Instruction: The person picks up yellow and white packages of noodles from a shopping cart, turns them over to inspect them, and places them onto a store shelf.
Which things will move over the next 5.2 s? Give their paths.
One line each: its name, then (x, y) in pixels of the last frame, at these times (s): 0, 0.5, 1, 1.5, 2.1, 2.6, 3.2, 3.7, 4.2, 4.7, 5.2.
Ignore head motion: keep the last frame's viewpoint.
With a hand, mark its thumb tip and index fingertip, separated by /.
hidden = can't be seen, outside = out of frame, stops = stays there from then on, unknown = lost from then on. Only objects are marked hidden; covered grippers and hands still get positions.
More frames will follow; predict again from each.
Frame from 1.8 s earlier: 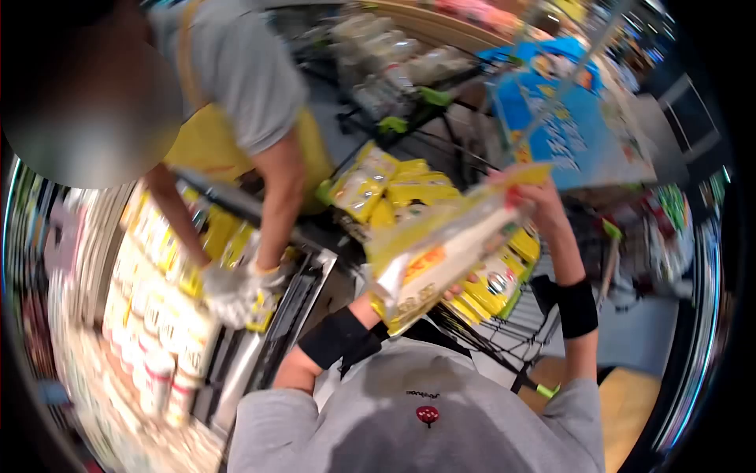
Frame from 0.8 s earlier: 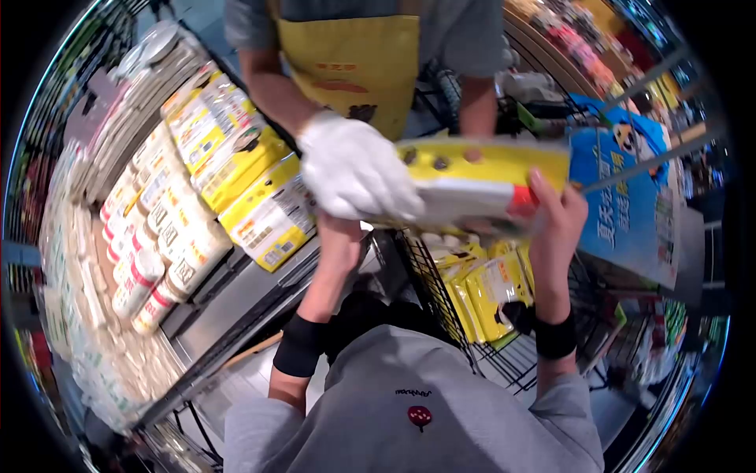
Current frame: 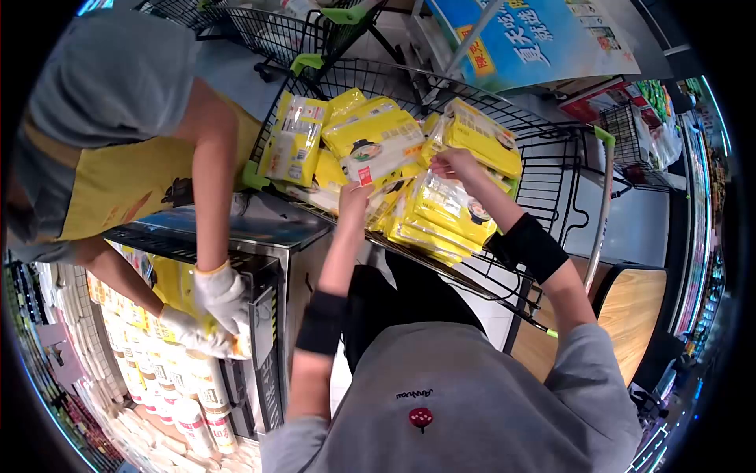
yellow and white noodle package: (374, 142) (386, 139) (407, 97) (452, 152) (465, 175) (285, 200) (201, 225) (132, 297) (132, 297) hidden hidden
yellow and white noodle package: hidden hidden (366, 138) (366, 138) (366, 138) (366, 138) (366, 138) (366, 138) (366, 138) (408, 117) (439, 149)
left hand: (369, 186)/(365, 184) (373, 177)/(371, 178) (399, 53)/(394, 63) (361, 162)/(407, 156) (301, 289)/(424, 188) (256, 247)/(313, 193) (208, 250)/(241, 190) (330, 217)/(328, 216) (389, 159)/(386, 156) (392, 125)/(387, 126) (475, 134)/(470, 149)
right hand: (439, 154)/(433, 162) (420, 178)/(422, 171) (436, 111)/(434, 110) (512, 101)/(496, 99) (569, 39)/(562, 57) (226, 213)/(273, 186) (185, 278)/(193, 257) (429, 88)/(423, 108) (484, 135)/(476, 149) (430, 134)/(426, 141) (469, 155)/(465, 154)

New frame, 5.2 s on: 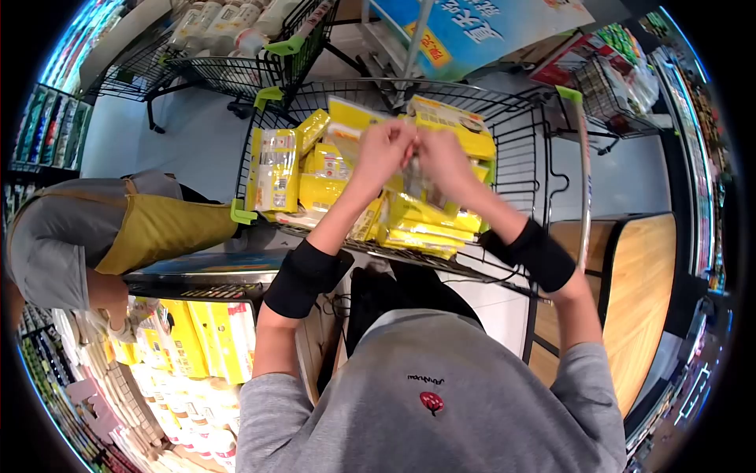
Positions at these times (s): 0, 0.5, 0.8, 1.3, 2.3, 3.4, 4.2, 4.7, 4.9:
yellow and white noodle package: (384, 151) (429, 119) (426, 123) (380, 126) (327, 197) (270, 254) (201, 256) (105, 326) (105, 326)
left hand: (413, 129)/(413, 144) (363, 193)/(412, 164) (392, 234)/(410, 185) (345, 228)/(374, 183) (253, 245)/(195, 217) (208, 351)/(201, 352) (151, 366)/(147, 362) (284, 217)/(281, 218) (348, 171)/(341, 173)
right hand: (415, 150)/(412, 149) (501, 61)/(493, 54) (522, 22)/(521, 34) (468, 81)/(451, 60) (295, 217)/(301, 204) (253, 265)/(236, 268) (152, 268)/(146, 267) (340, 111)/(336, 119) (425, 129)/(420, 133)

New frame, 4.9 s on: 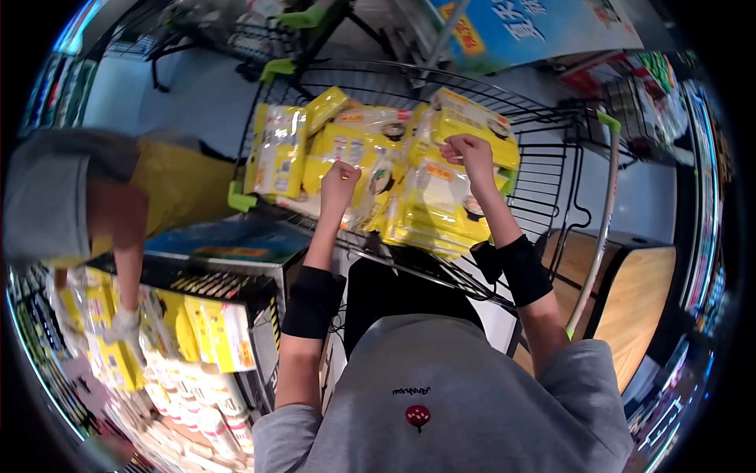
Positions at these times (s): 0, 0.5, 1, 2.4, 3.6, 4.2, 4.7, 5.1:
yellow and white noodle package: (475, 127) (479, 128) (480, 128) (499, 146) (212, 263) hidden hidden hidden
yellow and white noodle package: (443, 199) (443, 199) (443, 199) (443, 199) (443, 199) (443, 199) (445, 202) (507, 208)
left hand: (359, 171)/(351, 170) (452, 125)/(434, 124) (454, 102)/(440, 97) (467, 151)/(484, 154) (194, 258)/(199, 232) (395, 187)/(397, 186) (407, 168)/(405, 174) (472, 175)/(502, 190)
right hand: (453, 138)/(447, 141) (498, 153)/(488, 157) (501, 141)/(484, 147) (459, 208)/(462, 200) (228, 254)/(261, 194) (456, 159)/(463, 152) (474, 196)/(473, 191) (577, 202)/(585, 191)

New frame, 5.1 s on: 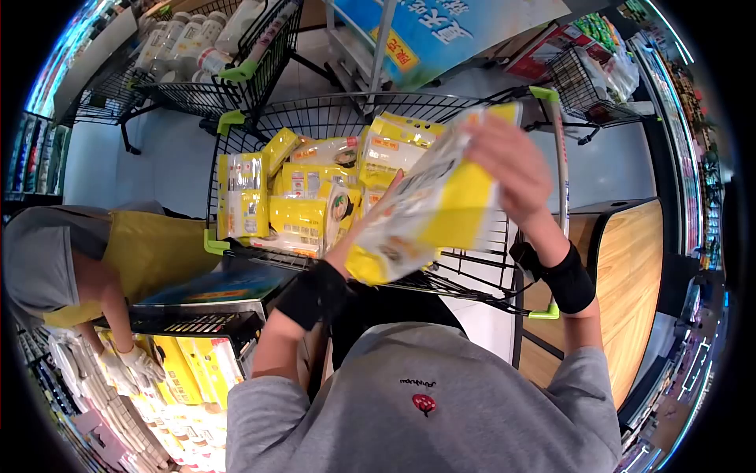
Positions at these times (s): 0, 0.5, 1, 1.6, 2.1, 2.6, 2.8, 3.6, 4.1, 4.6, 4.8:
yellow and white noodle package: (431, 195) (397, 183) (290, 251) (276, 285) (262, 278) (242, 274) (239, 276) (141, 381) stops
yellow and white noodle package: (396, 154) (396, 154) (396, 154) (396, 154) (396, 154) (396, 154) (396, 154) (400, 157) (401, 157) (459, 210) (513, 214)
left hand: (390, 174)/(427, 181) (295, 212)/(353, 172) (221, 324)/(255, 266) (222, 342)/(239, 304) (204, 338)/(223, 304) (200, 338)/(207, 307) (197, 336)/(207, 305) (206, 282)/(217, 262) (306, 199)/(316, 192) (358, 179)/(398, 190) (369, 195)/(447, 180)
right hand: (476, 162)/(477, 149) (505, 114)/(486, 96) (383, 193)/(360, 194) (271, 381)/(240, 293) (246, 373)/(201, 315) (203, 374)/(175, 321) (190, 359)/(182, 321) (409, 134)/(416, 126) (420, 144)/(420, 143) (513, 173)/(506, 155) (547, 173)/(547, 145)

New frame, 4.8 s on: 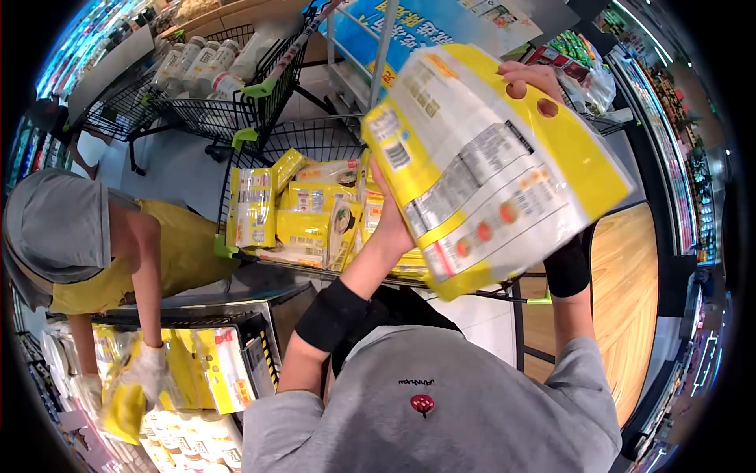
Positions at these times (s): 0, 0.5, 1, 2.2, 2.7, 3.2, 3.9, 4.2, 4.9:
yellow and white noodle package: (490, 166) (407, 179) (402, 187) (348, 210) (358, 161) (333, 178) (330, 220) (311, 232) (261, 258)
left hand: (381, 160)/(438, 154) (357, 218)/(400, 184) (361, 249)/(375, 207) (346, 236)/(352, 223) (313, 200)/(336, 179) (295, 230)/(310, 206) (276, 228)/(264, 207) (264, 242)/(263, 238) (210, 310)/(215, 307)
right hand: (500, 112)/(496, 95) (434, 115)/(422, 105) (430, 115)/(414, 106) (369, 165)/(361, 161) (382, 117)/(380, 121) (369, 124)/(373, 132) (333, 190)/(331, 190) (321, 191)/(321, 185) (321, 187)/(295, 215)

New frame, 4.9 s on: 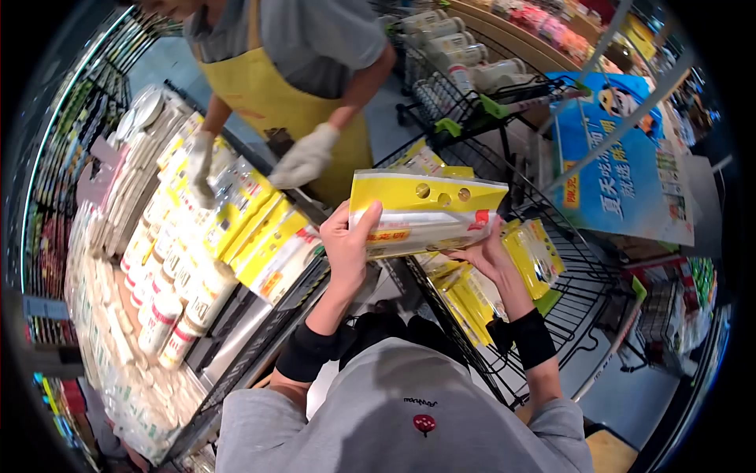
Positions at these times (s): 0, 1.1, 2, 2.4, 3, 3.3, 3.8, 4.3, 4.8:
yellow and white noodle package: (425, 215) (289, 167) hidden hidden hidden hidden hidden hidden hidden
yellow and white noodle package: (410, 175) (410, 175) (410, 175) (410, 175) (416, 173) (417, 176) (486, 193) (522, 196) (567, 203)
left hand: (375, 207)/(376, 209) (255, 206)/(236, 216) (535, 228)/(528, 218) (518, 222)/(511, 210) (408, 163)/(406, 160) (408, 164)/(406, 165) (497, 177)/(492, 181) (536, 140)/(524, 145) (550, 179)/(553, 165)
right hand: (498, 214)/(459, 213) (477, 207)/(467, 200) (548, 279)/(546, 278) (549, 276)/(546, 275) (501, 240)/(496, 242) (502, 235)/(497, 238) (520, 223)/(502, 225) (565, 220)/(552, 210) (579, 222)/(588, 212)

